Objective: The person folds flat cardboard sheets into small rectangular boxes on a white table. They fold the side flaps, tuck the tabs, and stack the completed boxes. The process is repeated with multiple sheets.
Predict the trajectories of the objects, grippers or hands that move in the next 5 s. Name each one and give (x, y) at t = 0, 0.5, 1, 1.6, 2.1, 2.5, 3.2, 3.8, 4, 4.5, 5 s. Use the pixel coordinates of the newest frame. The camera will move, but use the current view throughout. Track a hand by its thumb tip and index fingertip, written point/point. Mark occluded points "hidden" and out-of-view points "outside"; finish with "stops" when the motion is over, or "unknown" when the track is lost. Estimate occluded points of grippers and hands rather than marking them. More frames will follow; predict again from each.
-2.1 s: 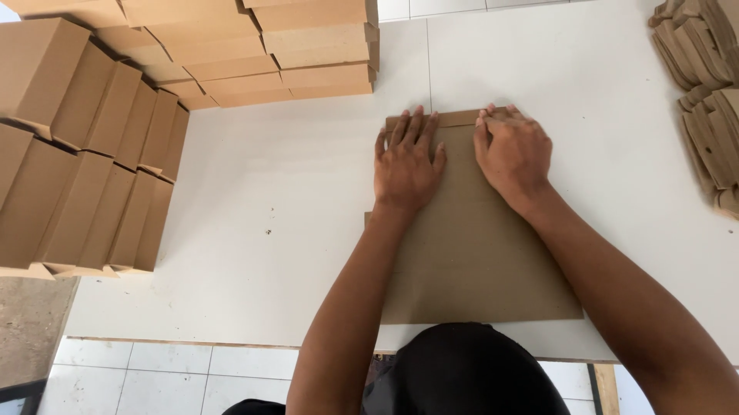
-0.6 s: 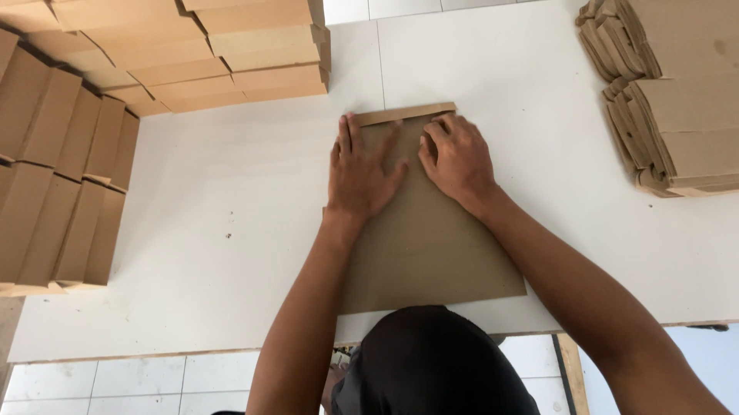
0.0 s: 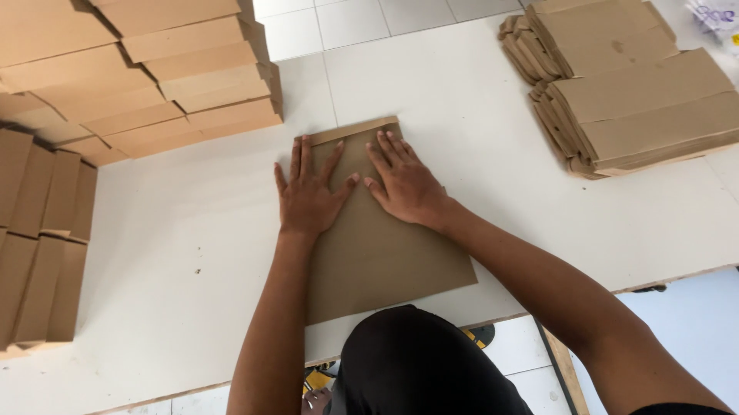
brown cardboard box blank: (372, 225) (364, 222) (366, 208) (365, 207) (362, 204) (359, 191) (358, 184) (357, 185) (356, 185) (358, 178) (347, 178)
left hand: (358, 175)/(342, 146) (344, 166)/(328, 142) (333, 176)/(329, 174) (302, 179)/(293, 173) (342, 183)/(342, 175) (332, 182)/(338, 176) (328, 191)/(319, 167) (290, 198)/(278, 193) (305, 187)/(303, 168) (373, 228)/(380, 196) (354, 215)/(343, 175)
right hand: (367, 181)/(369, 149) (347, 163)/(359, 147) (351, 172)/(352, 163) (387, 169)/(410, 157) (365, 180)/(368, 176) (360, 187)/(360, 173) (354, 227)/(346, 199) (403, 194)/(419, 162) (401, 194)/(417, 161) (403, 190)/(440, 148) (372, 237)/(366, 206)

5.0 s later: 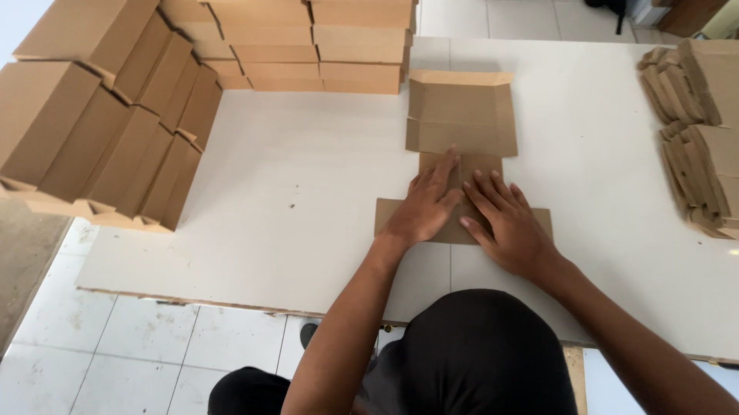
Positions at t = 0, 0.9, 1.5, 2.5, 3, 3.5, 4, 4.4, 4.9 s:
brown cardboard box blank: (461, 159) (464, 162) (463, 142) (468, 153) (500, 174) (486, 188) (485, 185) (465, 185) (463, 184)
left hand: (462, 195)/(457, 155) (449, 257)/(454, 205) (411, 184)/(417, 162) (420, 216)/(427, 205) (451, 237)/(460, 211) (466, 235)/(488, 211) (456, 224)/(463, 199) (454, 226)/(463, 197) (453, 227)/(455, 195)
right hand: (465, 223)/(465, 192) (489, 254)/(478, 209) (474, 183)/(467, 163) (548, 238)/(561, 189) (580, 233)/(582, 217) (555, 191)/(571, 157) (545, 175)/(570, 157) (480, 175)/(484, 150) (521, 233)/(519, 225)

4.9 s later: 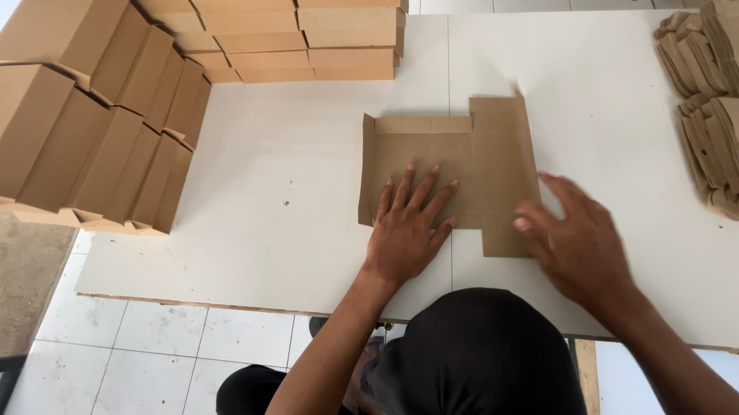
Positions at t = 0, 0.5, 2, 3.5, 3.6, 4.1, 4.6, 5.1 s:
brown cardboard box blank: (462, 173) (481, 164) (471, 150) (508, 167) (508, 164) (524, 178) (493, 177) (485, 170)
left hand: (453, 219)/(454, 185) (447, 213)/(445, 180) (479, 192)/(492, 171) (491, 170)/(489, 134) (490, 169)/(487, 132) (487, 245)/(498, 208) (454, 261)/(392, 177) (432, 237)/(423, 206)
right hand: (524, 223)/(522, 213) (624, 165)/(592, 139) (709, 159)/(660, 151) (581, 150)/(563, 119) (592, 142)/(573, 113) (577, 141)/(569, 128) (507, 190)/(472, 203) (495, 197)/(482, 184)

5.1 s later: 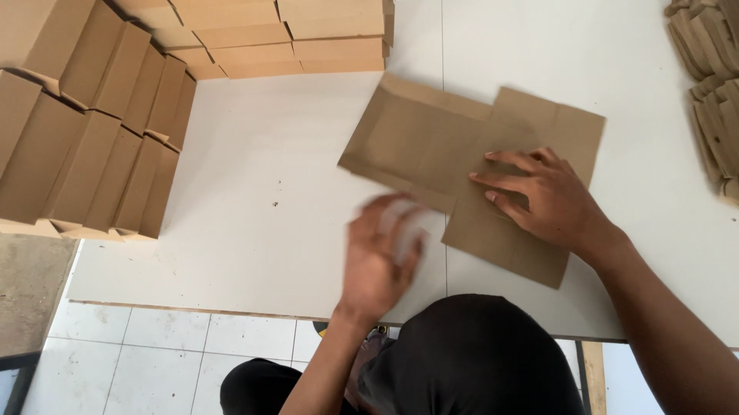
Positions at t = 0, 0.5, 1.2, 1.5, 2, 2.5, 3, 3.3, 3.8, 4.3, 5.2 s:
brown cardboard box blank: (479, 167) (486, 168) (468, 162) (469, 159) (461, 161) (469, 167) (459, 162) (448, 148) stops
left hand: (423, 241)/(412, 209) (434, 238)/(420, 223) (433, 199)/(394, 150) (423, 199)/(419, 147) (423, 192)/(414, 143) (418, 198)/(408, 133) (433, 180)/(402, 131) (427, 156)/(406, 127) (435, 172)/(407, 126) (396, 175)/(407, 142) (404, 175)/(402, 137)
right hand: (490, 196)/(477, 181) (519, 169)/(519, 160) (526, 172)/(533, 162) (524, 171)/(522, 161) (515, 148)/(508, 144) (531, 147)/(515, 137) (514, 171)/(504, 147) (485, 246)/(470, 184) (485, 233)/(476, 199) (504, 172)/(516, 149) (529, 169)/(528, 137)

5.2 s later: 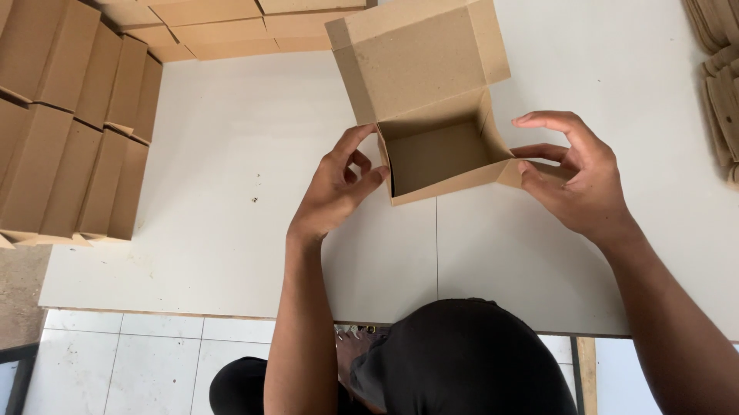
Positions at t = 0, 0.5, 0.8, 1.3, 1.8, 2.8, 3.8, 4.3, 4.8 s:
brown cardboard box blank: (435, 138) (421, 139) (434, 148) (436, 164) (442, 171) (445, 139) (447, 144) (450, 153) (447, 153)
left hand: (385, 169)/(383, 126) (368, 150)/(377, 136) (380, 149)/(385, 132) (365, 141)/(390, 126) (404, 216)/(403, 131) (424, 179)/(394, 109) (405, 178)/(412, 131) (407, 199)/(426, 152) (409, 190)/(426, 176)
right hand: (522, 161)/(521, 126) (493, 167)/(521, 122) (510, 158)/(521, 138) (492, 163)/(500, 113) (502, 166)/(489, 132) (473, 192)/(492, 140) (487, 202)/(483, 131) (504, 195)/(483, 138) (494, 190)/(478, 154)

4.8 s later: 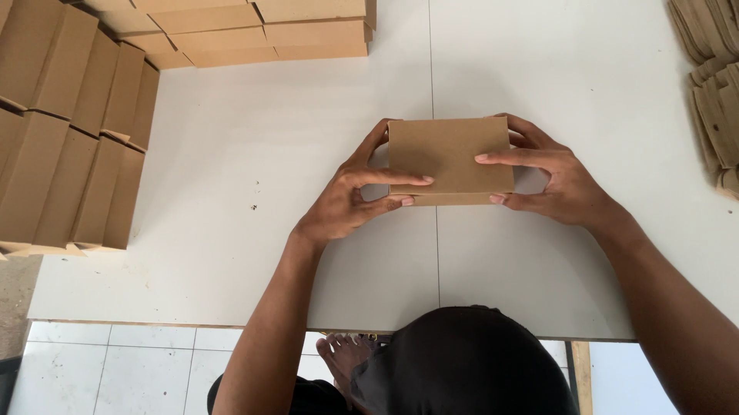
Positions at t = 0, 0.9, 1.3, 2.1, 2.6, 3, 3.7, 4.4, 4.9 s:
brown cardboard box blank: (450, 159) (413, 150) outside outside outside hidden hidden hidden hidden
stained flat cardboard sheet: hidden hidden hidden hidden hidden outside outside (541, 127) (461, 169)
left hand: (414, 195)/(431, 182) (377, 213)/(377, 182) outside outside outside (407, 115)/(424, 101) (394, 119)/(412, 106) (387, 121)/(402, 106) (387, 122)/(401, 105)
right hand: (496, 195)/(480, 160) (566, 148)/(533, 82) (545, 151)/(511, 110) (544, 151)/(504, 125) (535, 151)/(501, 126) (528, 143)/(516, 123) (720, 156)/(738, 108) (487, 169)/(480, 140) (495, 169)/(467, 164)

